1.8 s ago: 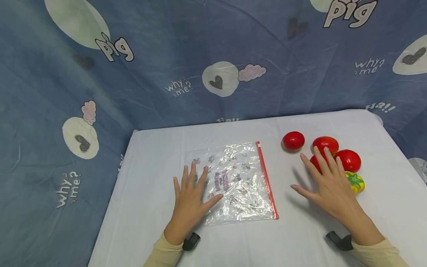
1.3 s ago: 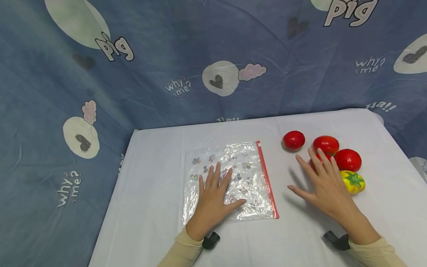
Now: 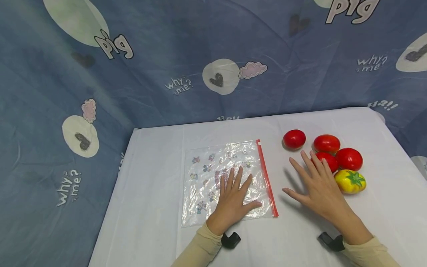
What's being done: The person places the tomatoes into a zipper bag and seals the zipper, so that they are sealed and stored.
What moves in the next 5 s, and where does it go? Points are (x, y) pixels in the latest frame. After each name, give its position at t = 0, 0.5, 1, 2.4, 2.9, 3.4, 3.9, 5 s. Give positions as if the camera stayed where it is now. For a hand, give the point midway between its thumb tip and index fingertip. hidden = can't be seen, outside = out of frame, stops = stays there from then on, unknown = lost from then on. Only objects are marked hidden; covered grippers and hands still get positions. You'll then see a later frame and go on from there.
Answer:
right hand: (281, 176) (279, 177) (276, 176) (253, 161) stops

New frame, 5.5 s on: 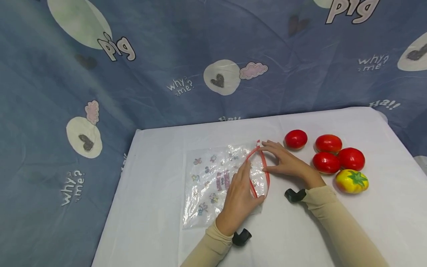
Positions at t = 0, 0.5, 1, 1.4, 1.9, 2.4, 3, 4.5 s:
clear zipper bag with red seal: (225, 184) (225, 182) (223, 177) stops
small round red tomato: (296, 139) (296, 139) (296, 139) (296, 139) (296, 139) (296, 139) (296, 138) (261, 151)
right hand: (254, 160) (254, 160) (272, 143) (291, 135) (294, 140) (291, 138) (287, 139) (257, 152)

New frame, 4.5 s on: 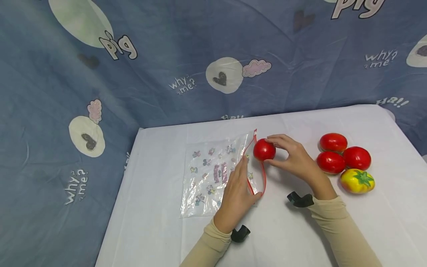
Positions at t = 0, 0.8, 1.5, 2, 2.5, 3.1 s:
small round red tomato: (264, 150) (258, 161) (253, 169) (249, 170) (247, 169) (240, 168)
right hand: (259, 151) (251, 161) (244, 170) (243, 169) (240, 168) (238, 169)

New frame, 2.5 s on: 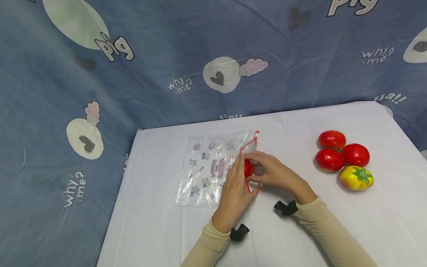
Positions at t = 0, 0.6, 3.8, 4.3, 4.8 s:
small round red tomato: (246, 168) (239, 167) hidden (203, 168) (203, 168)

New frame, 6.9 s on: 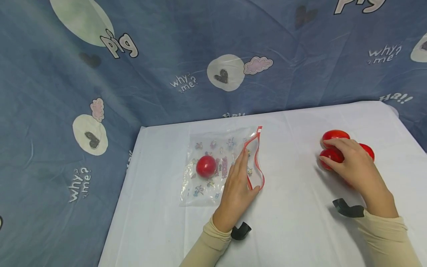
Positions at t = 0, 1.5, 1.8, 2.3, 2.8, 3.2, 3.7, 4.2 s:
oval red tomato: (333, 159) (334, 159) (330, 158) (319, 157) (307, 160) (296, 163) (288, 165) (280, 165)
right hand: (316, 151) (322, 160) (319, 159) (310, 157) (298, 160) (289, 163) (280, 166) (273, 166)

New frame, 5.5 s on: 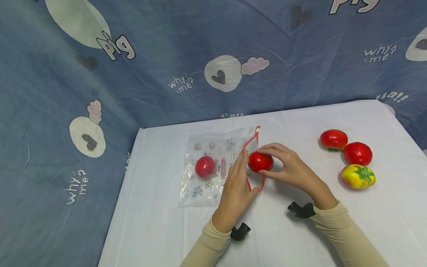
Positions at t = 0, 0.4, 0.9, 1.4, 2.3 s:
oval red tomato: (260, 162) (257, 162) (252, 166) (247, 170) (232, 169)
right hand: (252, 162) (248, 163) (242, 165) (239, 169) (233, 169)

